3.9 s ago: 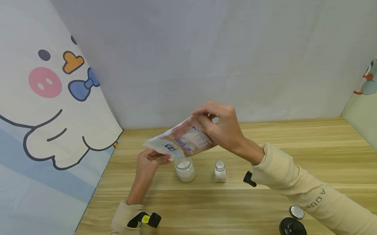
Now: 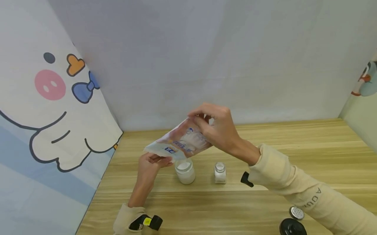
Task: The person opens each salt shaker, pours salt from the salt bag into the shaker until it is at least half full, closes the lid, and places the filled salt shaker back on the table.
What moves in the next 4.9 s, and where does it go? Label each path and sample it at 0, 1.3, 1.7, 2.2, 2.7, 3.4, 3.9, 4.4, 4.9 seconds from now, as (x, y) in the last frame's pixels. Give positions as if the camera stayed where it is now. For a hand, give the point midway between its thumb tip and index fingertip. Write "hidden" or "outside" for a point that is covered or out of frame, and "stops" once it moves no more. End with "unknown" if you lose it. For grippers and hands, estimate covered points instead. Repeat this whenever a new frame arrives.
pink and white salt bag: (181, 142) (194, 143) (200, 145) (205, 147) (206, 147) (232, 158) (250, 171) (254, 175) (256, 175)
left hand: (169, 152) (172, 152) (172, 149) (173, 143) (176, 132) (212, 125) (231, 137) (237, 146) (239, 157)
right hand: (188, 117) (214, 123) (225, 130) (233, 139) (235, 152) (252, 177) (268, 189) (269, 194) (271, 193)

